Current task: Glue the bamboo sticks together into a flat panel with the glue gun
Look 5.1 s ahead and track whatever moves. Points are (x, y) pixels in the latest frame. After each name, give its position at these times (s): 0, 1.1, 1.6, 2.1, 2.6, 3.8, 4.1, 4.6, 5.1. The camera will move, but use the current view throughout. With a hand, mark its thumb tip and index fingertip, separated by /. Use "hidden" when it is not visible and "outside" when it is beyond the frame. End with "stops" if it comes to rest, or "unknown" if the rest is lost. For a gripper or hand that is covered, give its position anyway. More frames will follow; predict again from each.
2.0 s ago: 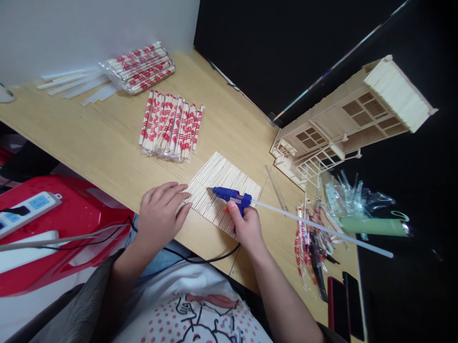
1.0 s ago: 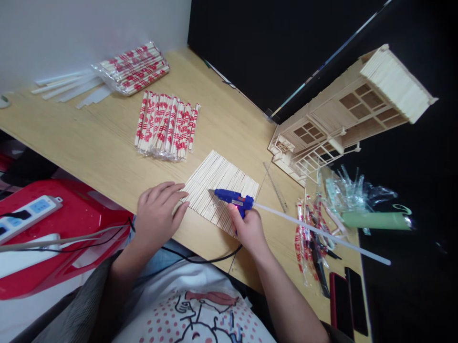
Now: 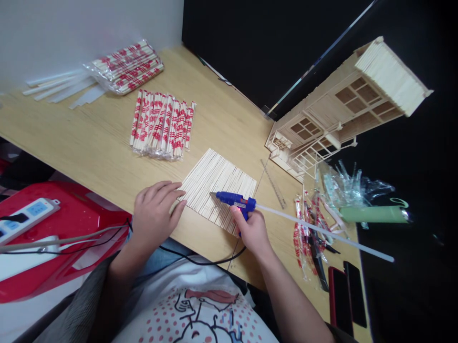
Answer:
blue hot glue gun: (237, 201) (241, 206) (244, 209) (247, 211) (250, 213) (257, 219) (258, 219) (257, 220) (262, 222)
right hand: (232, 206)/(233, 225) (237, 211)/(235, 226) (240, 213)/(235, 218) unknown

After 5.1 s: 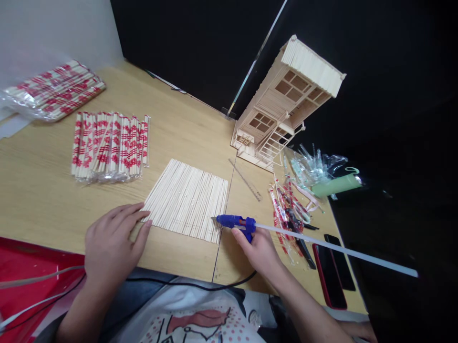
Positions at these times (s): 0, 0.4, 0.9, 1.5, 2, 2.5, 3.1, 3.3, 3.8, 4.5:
blue hot glue gun: (237, 223) (239, 225) (244, 227) (246, 228) (249, 229) (249, 231) (250, 229) (251, 230) (289, 226) (254, 224)
left hand: (150, 222)/(149, 215) (150, 222)/(149, 215) (151, 221)/(149, 215) (152, 220)/(149, 214) (153, 223)/(150, 217) (221, 251)/(225, 237) (221, 252)/(223, 237) (221, 252)/(222, 238) (220, 252)/(220, 240) (216, 251)/(217, 247)
right hand: (234, 228)/(229, 228) (237, 229)/(232, 230) (242, 232)/(237, 231) (242, 233)/(238, 233) (246, 235)/(241, 233) (246, 236)/(240, 231) (246, 234)/(240, 232) (248, 235)/(242, 232) (294, 232)/(279, 245) (256, 231)/(247, 241)

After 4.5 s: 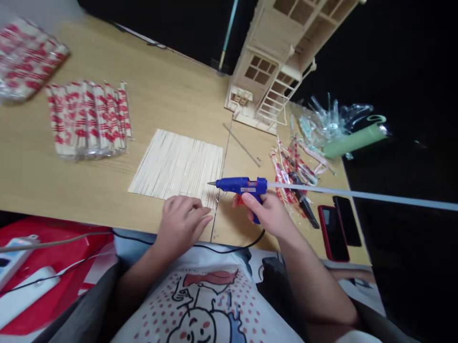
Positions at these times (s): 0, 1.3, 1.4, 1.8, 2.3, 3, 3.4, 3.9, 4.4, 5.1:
blue hot glue gun: (243, 186) (226, 220) (225, 221) (223, 220) (162, 178) (153, 166) (152, 165) (155, 166) (163, 169) (169, 169)
left hand: (208, 215)/(209, 212) (182, 221)/(183, 229) (183, 221)/(183, 229) (133, 210)/(135, 209) (124, 200)/(127, 195) stops
right hand: (243, 192)/(237, 204) (225, 230)/(213, 231) (221, 230)/(212, 232) (217, 228)/(211, 231) (158, 184)/(176, 202) (148, 171)/(167, 186) (146, 171)/(166, 184) (152, 174)/(168, 189) (154, 180)/(159, 179) (161, 180)/(171, 186)

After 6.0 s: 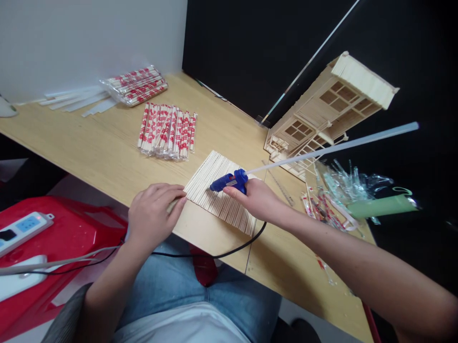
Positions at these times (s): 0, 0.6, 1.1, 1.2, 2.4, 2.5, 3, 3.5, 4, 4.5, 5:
blue hot glue gun: (230, 181) (234, 181) (237, 183) (237, 184) (245, 187) (245, 189) (246, 188) (249, 192) (250, 195) (254, 197) (255, 200)
right hand: (223, 188)/(234, 199) (227, 191)/(240, 202) (229, 192)/(234, 199) (231, 193)/(237, 200) (239, 197)/(246, 207) (239, 197)/(250, 210) (245, 187)/(253, 209) (245, 194)/(252, 210) (248, 198)/(248, 211) (251, 201)/(248, 210) (254, 205)/(257, 219)

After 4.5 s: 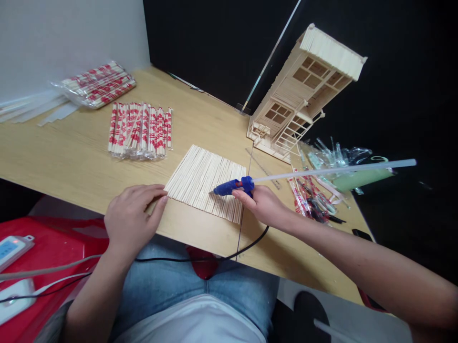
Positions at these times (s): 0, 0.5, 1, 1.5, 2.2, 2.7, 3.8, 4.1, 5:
blue hot glue gun: (235, 187) (236, 189) (241, 190) (244, 191) (248, 193) (250, 196) (255, 199) (258, 200) (263, 204)
right hand: (231, 191)/(232, 200) (234, 194)/(241, 208) (237, 196)/(234, 201) (243, 196)/(247, 211) (244, 201)/(242, 204) (247, 202)/(245, 206) (251, 207)/(246, 206) (253, 208)/(246, 204) (259, 212)/(252, 209)

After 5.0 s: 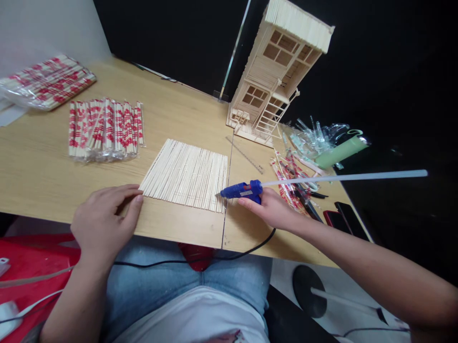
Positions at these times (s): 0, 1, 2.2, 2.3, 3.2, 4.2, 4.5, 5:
blue hot glue gun: (243, 191) (248, 193) (253, 196) (254, 197) (163, 172) (169, 171) (171, 171) (176, 171)
left hand: (141, 196)/(141, 191) (141, 196)/(141, 190) (141, 196)/(140, 191) (141, 196)/(140, 191) (134, 201)/(137, 200) stops
right hand: (238, 200)/(233, 198) (243, 201)/(236, 196) (249, 206)/(239, 198) (248, 206)/(239, 198) (158, 181)/(170, 196) (162, 179)/(173, 190) (164, 180)/(175, 192) (170, 180)/(173, 185)

